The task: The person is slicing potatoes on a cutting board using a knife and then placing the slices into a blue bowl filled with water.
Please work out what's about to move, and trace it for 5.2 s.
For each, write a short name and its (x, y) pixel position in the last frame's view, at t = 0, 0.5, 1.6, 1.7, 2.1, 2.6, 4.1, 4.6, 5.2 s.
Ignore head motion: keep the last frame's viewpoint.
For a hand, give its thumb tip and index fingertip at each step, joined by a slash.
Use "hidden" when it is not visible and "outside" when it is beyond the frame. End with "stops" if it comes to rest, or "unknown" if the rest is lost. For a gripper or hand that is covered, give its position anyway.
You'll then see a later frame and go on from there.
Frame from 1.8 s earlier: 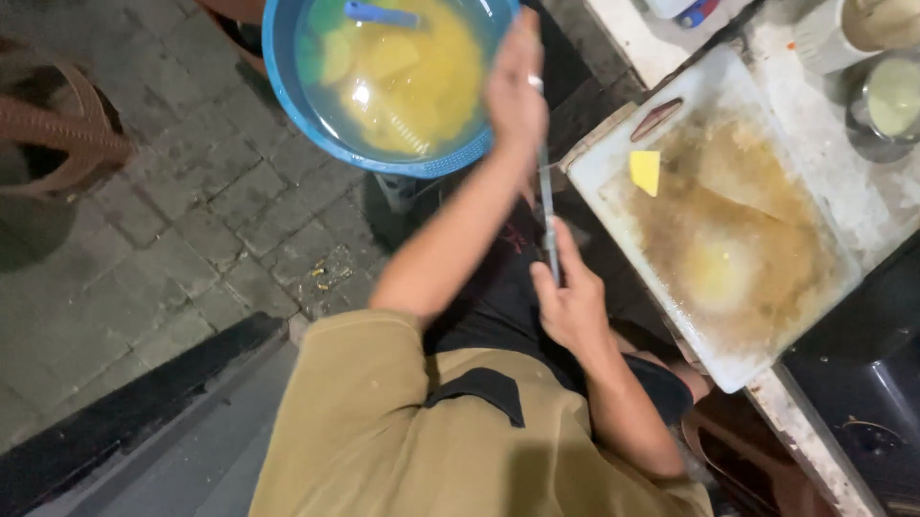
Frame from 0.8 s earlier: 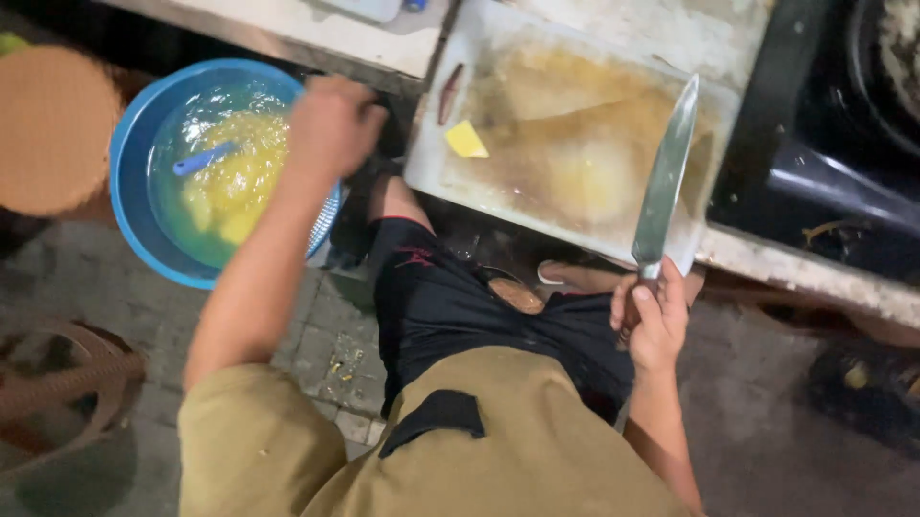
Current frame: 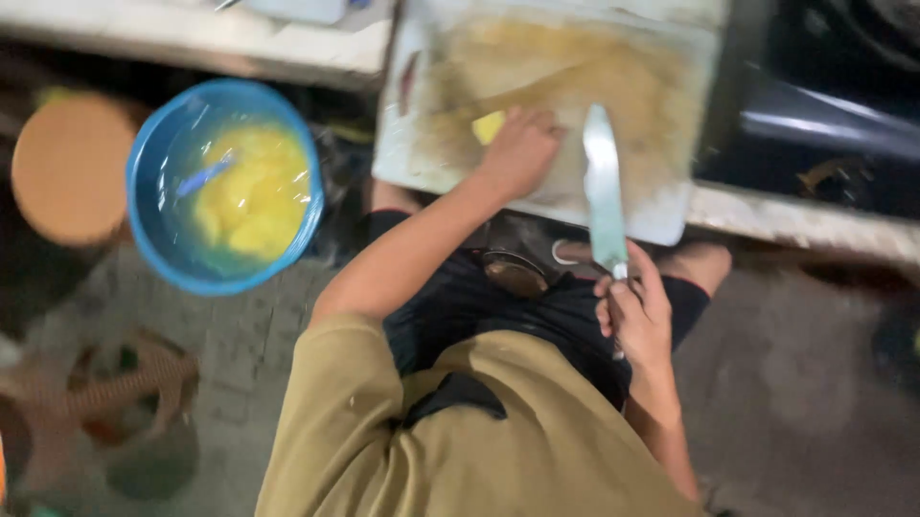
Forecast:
large kitchen knife: (608, 223) (605, 186) (569, 189) (570, 191) (568, 190) (558, 167) (536, 154) (531, 147) (620, 184)
small peeled potato piece: (490, 128) (498, 134) (548, 166) (551, 166) (551, 161) (543, 162) (545, 157) (541, 147) (546, 159)
left hand: (554, 145)/(557, 141) (255, 162)/(254, 146) (543, 176)/(547, 164) (542, 176)/(548, 164) (540, 172)/(546, 162) (540, 174)/(540, 165) (525, 162)/(532, 166) (521, 158)/(528, 162) (529, 170)/(555, 123)
right hand: (617, 283)/(631, 242) (605, 253)/(630, 212) (584, 259)/(582, 219) (585, 262)/(581, 221) (580, 254)/(575, 211) (570, 240)/(571, 199) (551, 219)/(552, 171) (544, 210)/(545, 161) (621, 262)/(633, 219)

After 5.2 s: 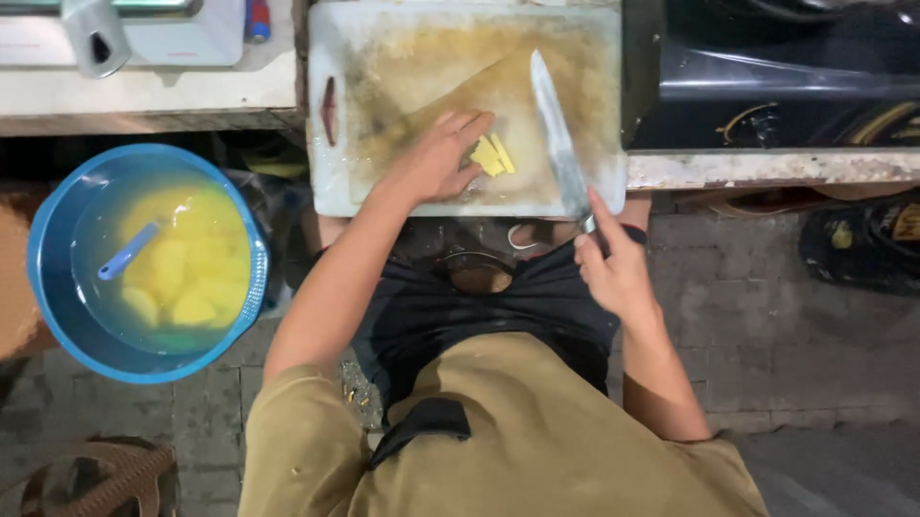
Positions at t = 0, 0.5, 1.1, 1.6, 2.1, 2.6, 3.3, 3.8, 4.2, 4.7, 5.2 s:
large kitchen knife: (568, 165) (553, 175) (511, 151) (479, 136) (489, 143) (484, 145) (479, 146) (476, 139) (462, 120) (461, 123) (456, 136)
left hand: (476, 170)/(490, 119) (479, 169)/(492, 137) (485, 180)/(473, 151) (480, 178)/(481, 162) (485, 179)/(484, 162) (479, 183)/(474, 164) (480, 180)/(478, 163) (478, 180)/(473, 165) stops
right hand: (587, 240)/(588, 197) (569, 244)/(571, 201) (524, 214)/(526, 169) (499, 206)/(496, 156) (514, 208)/(507, 159) (510, 211)/(505, 161) (501, 218)/(497, 170) (505, 209)/(497, 161) (486, 186)/(481, 132) (483, 190)/(477, 133) (477, 207)/(474, 150)

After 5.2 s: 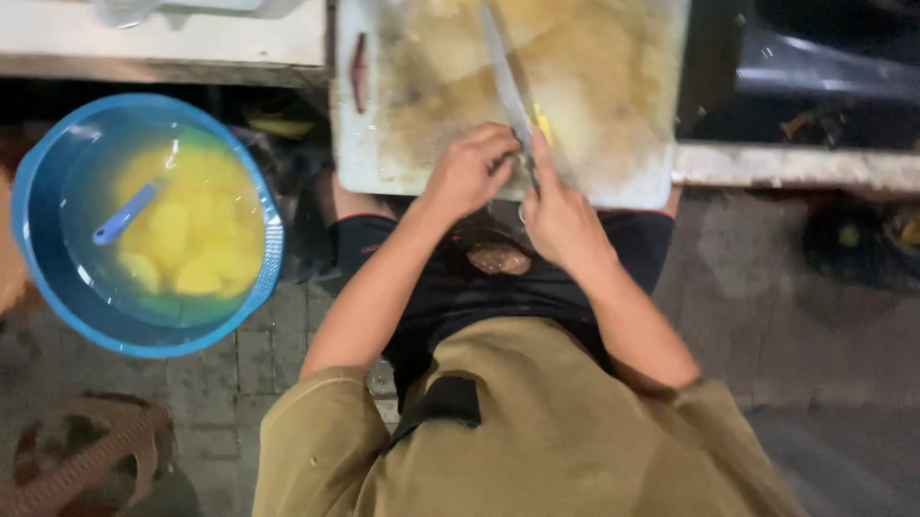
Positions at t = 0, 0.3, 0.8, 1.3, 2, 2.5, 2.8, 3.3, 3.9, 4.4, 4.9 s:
large kitchen knife: (517, 115) (528, 128) (547, 125) (611, 199) (538, 200) (340, 241) (323, 280) (527, 184) (588, 176) (594, 171) (610, 163)
larger peeled potato piece: hidden hidden hidden hidden hidden hidden hidden hidden hidden (201, 141) (566, 143)
left hand: (512, 161)/(521, 148) (509, 156)/(513, 143) (514, 150)/(514, 116) (529, 103)/(543, 118) (528, 119)/(536, 61) (224, 163)/(203, 137) (116, 185)/(168, 186) (178, 239)/(170, 241) (154, 252)/(141, 245) (184, 163)/(183, 141) (541, 184)/(568, 155)
right hand: (533, 195)/(535, 132) (546, 210)/(544, 142) (563, 188)/(588, 120) (646, 272)/(666, 229) (531, 227)/(541, 189) (392, 298)/(373, 251) (390, 318)/(366, 283) (551, 254)/(551, 215) (606, 250)/(614, 208) (612, 236)/(618, 198) (626, 225)/(628, 182)

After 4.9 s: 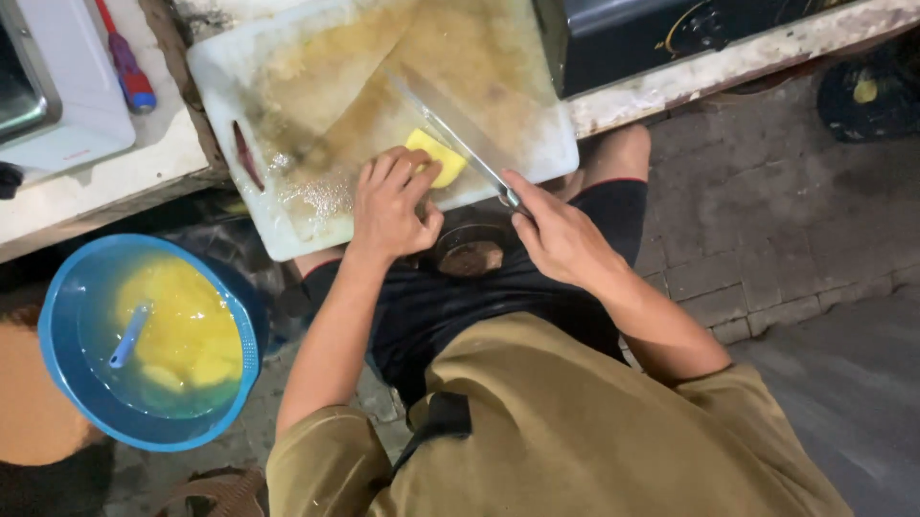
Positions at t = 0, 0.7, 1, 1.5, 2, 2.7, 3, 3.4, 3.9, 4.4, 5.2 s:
large kitchen knife: (476, 162) (425, 137) (407, 125) (400, 125) (401, 129) (386, 127) (400, 150) (395, 147) (379, 140) (377, 135) (481, 142)
larger peeled potato piece: (436, 157) (428, 157) (428, 151) (427, 160) (422, 148) (415, 152) (414, 138) (418, 143) (415, 142) (413, 140) (431, 148)
left hand: (431, 200)/(440, 167) (433, 178)/(435, 160) (429, 183)/(431, 162) (425, 181)/(423, 169) (426, 177)/(424, 161) (423, 180)/(412, 167) (420, 177)/(414, 167) (407, 177)/(413, 167) (399, 174)/(407, 172) (402, 172)/(409, 170) (446, 180)/(421, 138)
right hand: (514, 214)/(502, 173) (472, 201)/(466, 164) (451, 178)/(438, 138) (446, 178)/(431, 141) (445, 190)/(431, 149) (432, 183)/(417, 140) (440, 217)/(433, 175) (437, 206)/(425, 158) (423, 195)/(409, 151) (422, 192)/(408, 147) (508, 206)/(510, 166)

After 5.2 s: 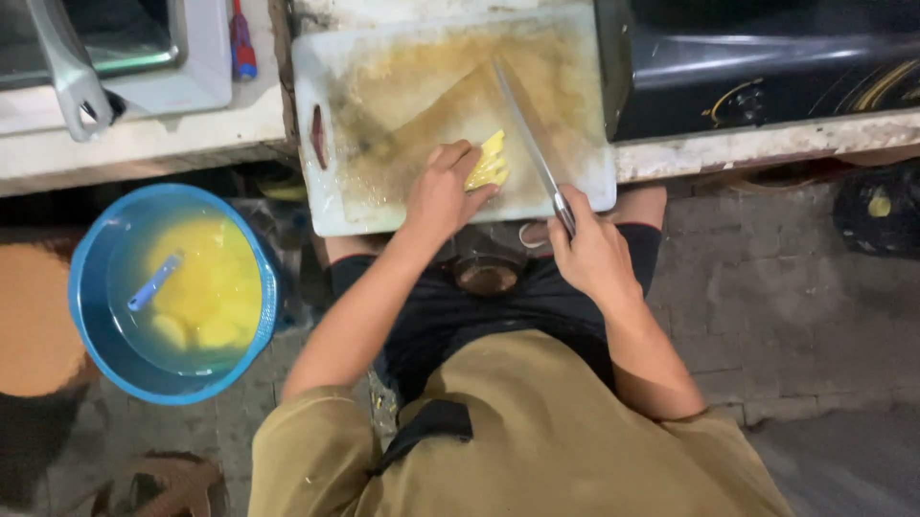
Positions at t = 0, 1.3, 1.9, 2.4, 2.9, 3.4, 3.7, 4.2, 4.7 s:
large kitchen knife: (539, 162) (482, 158) (470, 149) (469, 158) (466, 163) (465, 162) (449, 143) (452, 147) (446, 156)
larger peeled potato piece: (487, 164) (480, 169) (476, 173) (476, 170) (473, 167) (472, 160) (470, 157) stops
left hand: (493, 195)/(480, 152) (478, 193)/(473, 180) (476, 191)/(472, 178) (479, 189)/(470, 179) (474, 191)/(470, 175) (471, 192)/(469, 176) (470, 190)/(470, 174) (467, 191)/(466, 178) (456, 190)/(456, 181)
right hand: (552, 224)/(559, 190) (504, 213)/(510, 193) (495, 211)/(501, 182) (492, 218)/(499, 187) (490, 222)/(498, 195) (492, 220)/(498, 194) (474, 202)/(478, 174) (471, 210)/(479, 185) (467, 222)/(475, 194)

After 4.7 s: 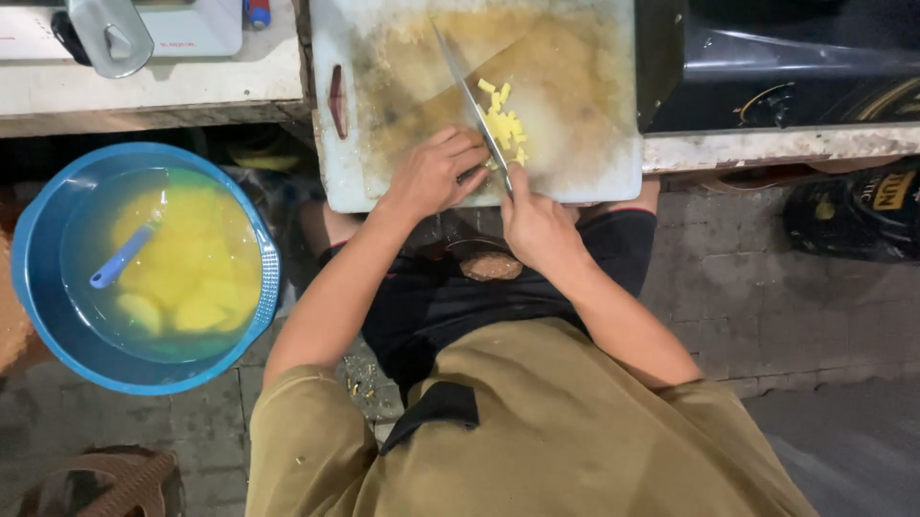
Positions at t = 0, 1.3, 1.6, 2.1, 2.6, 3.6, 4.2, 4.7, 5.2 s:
large kitchen knife: (486, 129) (470, 118) (481, 148) (478, 164) (624, 218) (496, 171) (262, 313) (481, 217) (558, 213)
larger peeled potato piece: (503, 129) (499, 127) (498, 129) (505, 133) (506, 134) hidden (147, 254) hidden hidden
left hand: (486, 168)/(488, 157) (477, 161)/(479, 163) (474, 162)/(476, 162) (499, 170)/(516, 156) (495, 120)/(505, 93) (506, 55)/(499, 36) (115, 244)/(113, 226) (159, 281)/(179, 280) (463, 138)/(467, 120)
right hand: (504, 201)/(511, 173) (490, 186)/(495, 169) (505, 213)/(509, 192) (517, 210)/(528, 175) (660, 276)/(663, 248) (486, 214)/(503, 169) (348, 356)/(294, 319) (521, 283)/(505, 232) (586, 264)/(582, 222)

